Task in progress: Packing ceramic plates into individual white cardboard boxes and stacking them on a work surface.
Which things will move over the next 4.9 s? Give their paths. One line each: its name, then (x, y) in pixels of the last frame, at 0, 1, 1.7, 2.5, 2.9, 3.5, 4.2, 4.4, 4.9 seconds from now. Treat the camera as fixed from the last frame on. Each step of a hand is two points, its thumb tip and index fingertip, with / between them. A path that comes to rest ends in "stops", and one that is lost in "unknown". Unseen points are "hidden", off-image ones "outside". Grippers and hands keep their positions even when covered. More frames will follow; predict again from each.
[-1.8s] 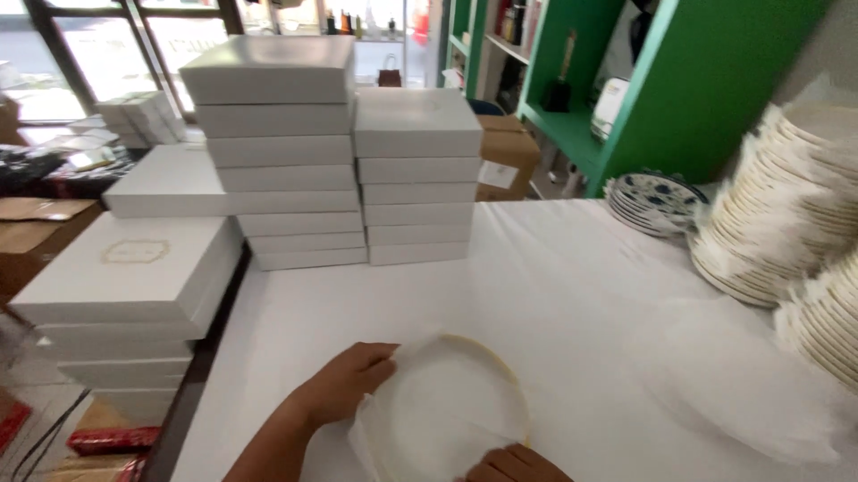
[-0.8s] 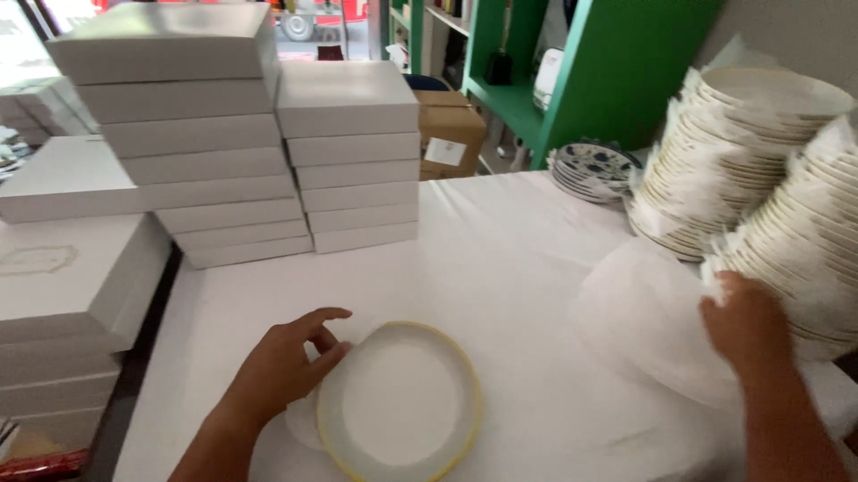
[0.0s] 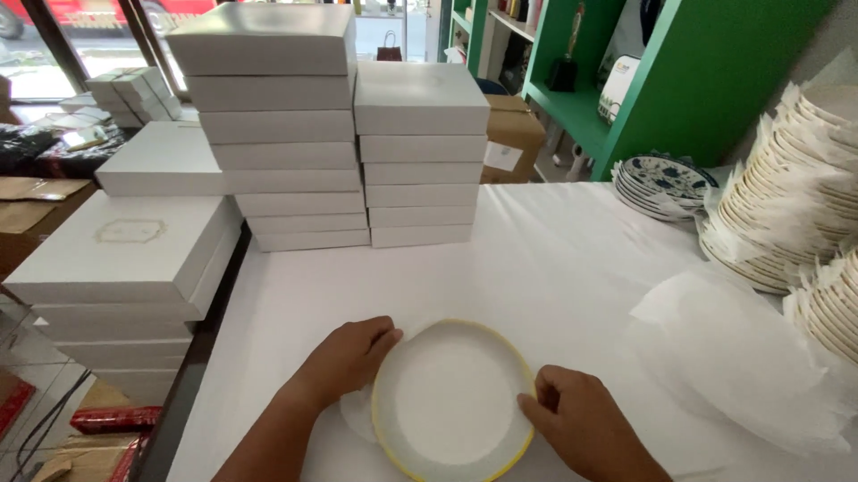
white plate with gold rim: (453, 400) (550, 300) stops
thin white wrapping sheet: (358, 412) (431, 406) (450, 317) (416, 413) (418, 406) (455, 390) (451, 395) stops
left hand: (394, 331)/(372, 355) (393, 344)/(391, 345) (362, 301)/(370, 305) (379, 354)/(394, 353) (383, 338)/(398, 336) (379, 347)/(384, 339) (392, 334)/(378, 366) (386, 336)/(365, 349) (387, 333)/(369, 344)
right hand: (524, 402)/(554, 414) (608, 315)/(604, 330) (542, 319)/(533, 314) (563, 385)/(526, 388) (474, 397)/(490, 420) (534, 365)/(543, 382) (430, 452)/(419, 467) (421, 473)/outside outside/(407, 439)

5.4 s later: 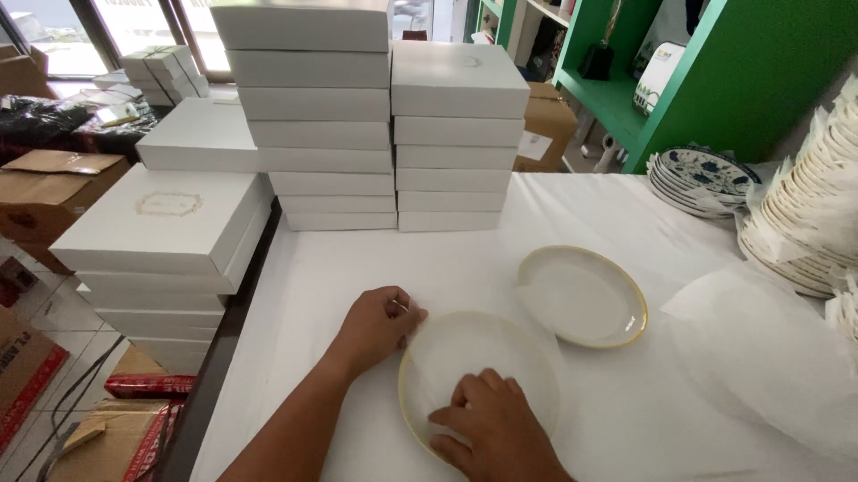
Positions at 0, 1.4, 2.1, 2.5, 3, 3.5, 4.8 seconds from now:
white plate with gold rim: (582, 296) (582, 296) (555, 309) (489, 377) (483, 388) (486, 386) (486, 380)
thin white wrapping sheet: (485, 375) (488, 390) (480, 395) hidden hidden hidden hidden
white cardboard box with gold emblem: (166, 214) (166, 214) (166, 214) (166, 214) (166, 214) (166, 214) (147, 247)
left hand: (421, 312)/(406, 322) (412, 321)/(402, 334) (414, 323)/(400, 334) (417, 322)/(407, 336) (425, 318)/(404, 334) (419, 352)/(405, 360) (178, 312)/(160, 247)
right hand: (439, 434)/(441, 429) (644, 291)/(679, 284) (621, 319)/(615, 307) (561, 366)/(534, 353) (549, 381)/(543, 351) (542, 360)/(534, 371) (564, 318)/(568, 353)

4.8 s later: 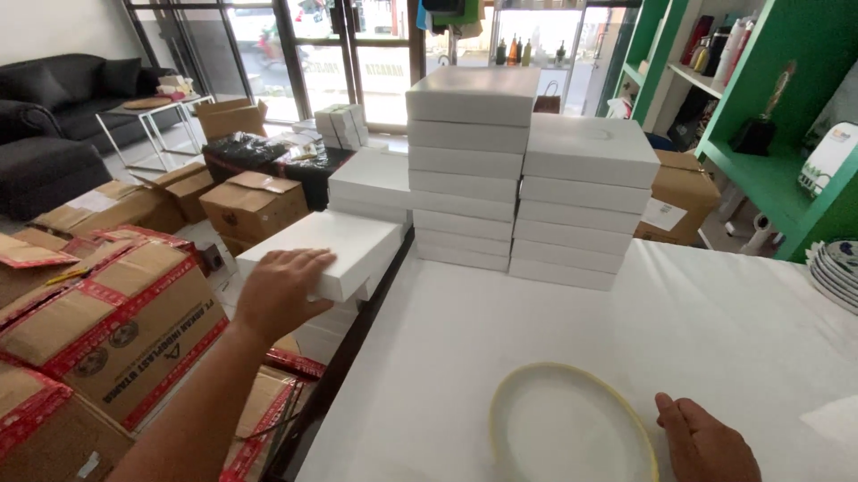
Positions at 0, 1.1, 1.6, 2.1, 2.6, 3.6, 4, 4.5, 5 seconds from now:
white cardboard box with gold emblem: (324, 250) (563, 291) (564, 309) (558, 308) (554, 310) (562, 298) (568, 311) (561, 297) (561, 295)
left hand: (332, 301)/(333, 251) (538, 305)/(512, 262) (541, 337)/(519, 288) (545, 334)/(516, 288) (542, 334)/(512, 292) (513, 281)/(516, 288) (515, 284)/(521, 303) (491, 263)/(504, 283) (512, 282)/(497, 272)
right hand: (665, 393)/(666, 435) (589, 325)/(606, 284) (575, 340)/(585, 302) (572, 335)/(579, 304) (570, 336)/(574, 307) (606, 314)/(619, 284) (609, 303)/(649, 269) (659, 294)/(658, 269) (641, 297)/(627, 290)

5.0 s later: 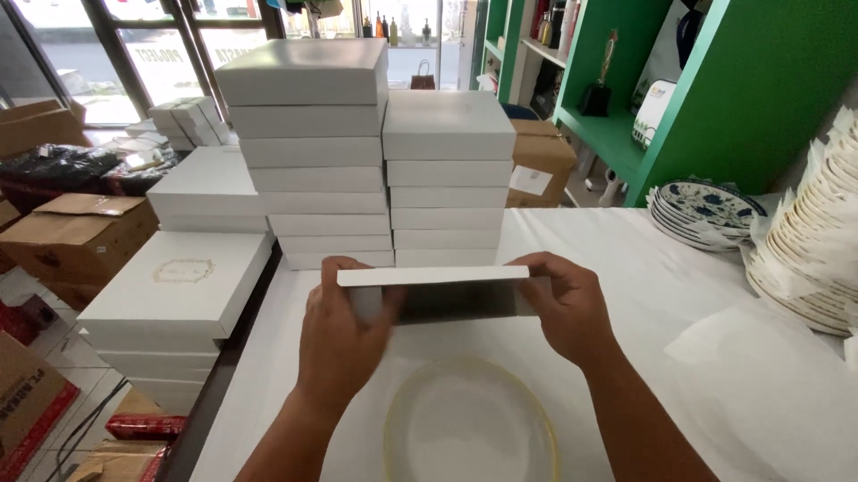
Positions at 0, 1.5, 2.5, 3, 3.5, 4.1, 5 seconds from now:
white plate with gold rim: (469, 428) (474, 442) (549, 420) (631, 416) (681, 441) hidden hidden
white cardboard box with gold emblem: (440, 292) (471, 293) (471, 303) (516, 334) (549, 379) (563, 386) (504, 399)
left hand: (383, 288)/(367, 278) (418, 341)/(438, 313) (429, 356)/(460, 333) (513, 447)/(534, 413) (498, 466)/(521, 366) (484, 346)/(488, 332) (425, 354)/(471, 345)
right hand: (521, 275)/(507, 269) outside (618, 444)/(620, 440) (692, 442)/(697, 458) (674, 440)/(657, 420) (640, 430)/(629, 384) (558, 313)/(528, 275)

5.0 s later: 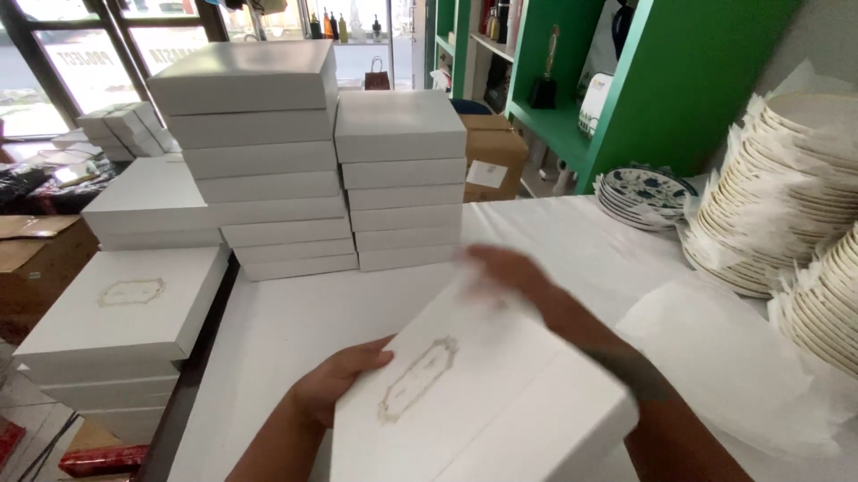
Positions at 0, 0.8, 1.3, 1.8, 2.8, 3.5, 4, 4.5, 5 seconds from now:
white plate with gold rim: hidden (413, 284) (411, 293) (413, 300) (411, 297) (414, 331) hidden hidden hidden
white cardboard box with gold emblem: (469, 391) (417, 315) (413, 319) (417, 325) stops
left hand: (392, 356)/(437, 342) (362, 349)/(308, 272) (351, 332)/(308, 288) (345, 319)/(323, 303) (335, 317)/(311, 272) (339, 330)/(329, 313) (332, 314)/(332, 312) (327, 307)/(338, 304) (326, 321)/(333, 304)
right hand: (513, 306)/(484, 272) (451, 326)/(463, 315) (464, 319)/(503, 252) (446, 328)/(483, 268) (470, 310)/(487, 279) (502, 305)/(496, 283) (504, 294)/(487, 278) (507, 290)/(487, 277) (509, 288)/(488, 274)

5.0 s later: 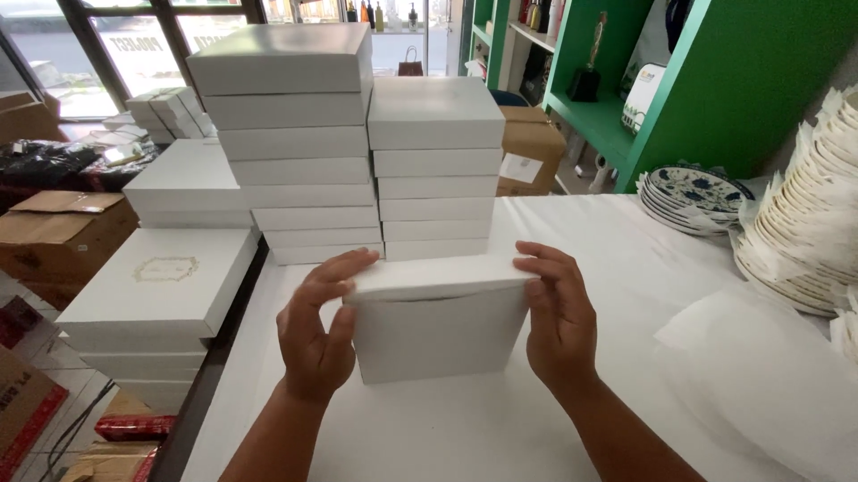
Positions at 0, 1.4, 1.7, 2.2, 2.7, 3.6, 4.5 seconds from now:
white cardboard box with gold emblem: (437, 319) (476, 398) (444, 413) (506, 184) (454, 82) (431, 84) (409, 89)
left hand: (349, 303)/(357, 286) (421, 446)/(443, 374) outside (462, 365)/(449, 336) (421, 337)/(413, 279) (411, 341)/(411, 293) (402, 357)/(397, 315)
right hand: (542, 281)/(520, 265) (620, 421)/(599, 379) (545, 444)/(531, 439) (617, 207)/(609, 202) (505, 51)/(511, 54) (465, 64)/(485, 98) outside

